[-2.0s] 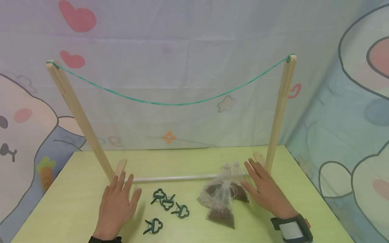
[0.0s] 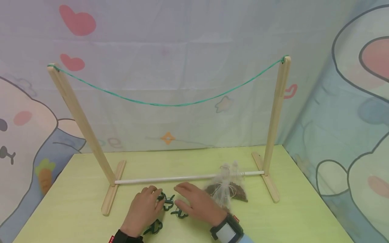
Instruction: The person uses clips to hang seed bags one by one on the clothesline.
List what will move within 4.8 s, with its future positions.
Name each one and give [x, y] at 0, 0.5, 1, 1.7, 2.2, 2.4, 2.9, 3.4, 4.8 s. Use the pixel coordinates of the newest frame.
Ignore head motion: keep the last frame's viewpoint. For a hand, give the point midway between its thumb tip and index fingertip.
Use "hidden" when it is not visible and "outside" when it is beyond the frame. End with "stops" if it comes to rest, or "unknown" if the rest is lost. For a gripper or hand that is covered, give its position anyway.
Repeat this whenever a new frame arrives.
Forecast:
dark green plastic clip: [162, 196] [161, 197] [158, 203] [159, 193] [170, 193] [173, 195] [177, 194] [176, 195] [166, 192]
mesh bag of brown seeds: [224, 201] [224, 201] [224, 201] [224, 201] [224, 201] [224, 201] [224, 201] [224, 201] [221, 212]
left hand: [171, 190] [170, 195] [164, 197] [170, 190] [180, 190] [181, 190] [183, 185] [182, 190] [173, 187]
right hand: [181, 189] [180, 190] [179, 192] [179, 191] [178, 191] [179, 191] [182, 189] [182, 189] [232, 186]

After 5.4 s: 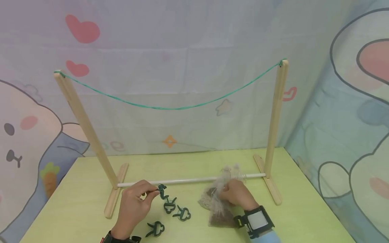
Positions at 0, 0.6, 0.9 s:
dark green plastic clip: [161, 191] [150, 180] [143, 163]
mesh bag of brown seeds: [221, 212] [209, 202] [191, 184]
left hand: [168, 186] [157, 176] [149, 161]
right hand: [231, 189] [211, 184] [199, 170]

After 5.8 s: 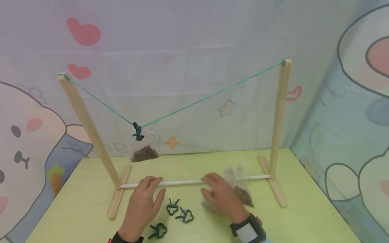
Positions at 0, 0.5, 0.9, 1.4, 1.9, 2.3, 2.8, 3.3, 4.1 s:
dark green plastic clip: [173, 207] [173, 207] [173, 207] [172, 208] [173, 209] [176, 202] [183, 196] [182, 188] [177, 188]
left hand: [171, 179] [179, 190] [179, 198] [179, 200] [174, 200] [180, 193] [184, 189] [183, 180] [180, 180]
right hand: [206, 179] [190, 194] [185, 203] [184, 207] [187, 199] [193, 188] [189, 191] [189, 186] [195, 184]

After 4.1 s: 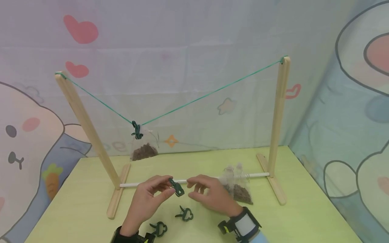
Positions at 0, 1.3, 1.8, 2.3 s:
mesh bag of black seeds: [227, 185] [223, 192] stops
right hand: [194, 182] [234, 178] [227, 175] [224, 176]

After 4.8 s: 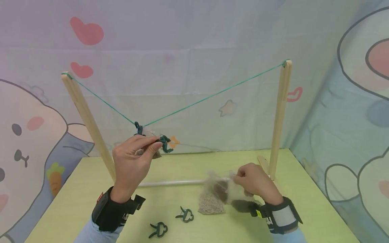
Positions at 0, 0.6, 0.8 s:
mesh bag of black seeds: [242, 200] [245, 196] [234, 186]
right hand: [240, 176] [241, 172] [233, 164]

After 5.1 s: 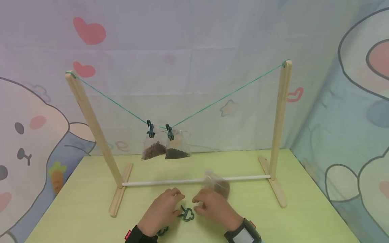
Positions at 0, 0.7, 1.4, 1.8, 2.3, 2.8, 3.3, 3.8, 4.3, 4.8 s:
dark green plastic clip: [187, 214] [187, 214] [190, 195] [191, 194] [190, 195] [186, 192] [185, 192] [182, 189] [181, 182] [183, 157]
mesh bag of brown seeds: [220, 186] [220, 186] [220, 186] [220, 186] [220, 186] [220, 186] [219, 186] [222, 183] [225, 180] [220, 168]
left hand: [190, 198] [188, 206] [192, 187] [193, 186] [192, 188] [188, 186] [187, 185] [185, 183] [183, 179] [183, 159]
right hand: [200, 198] [199, 205] [199, 190] [200, 191] [202, 189] [221, 171] [218, 176] unknown

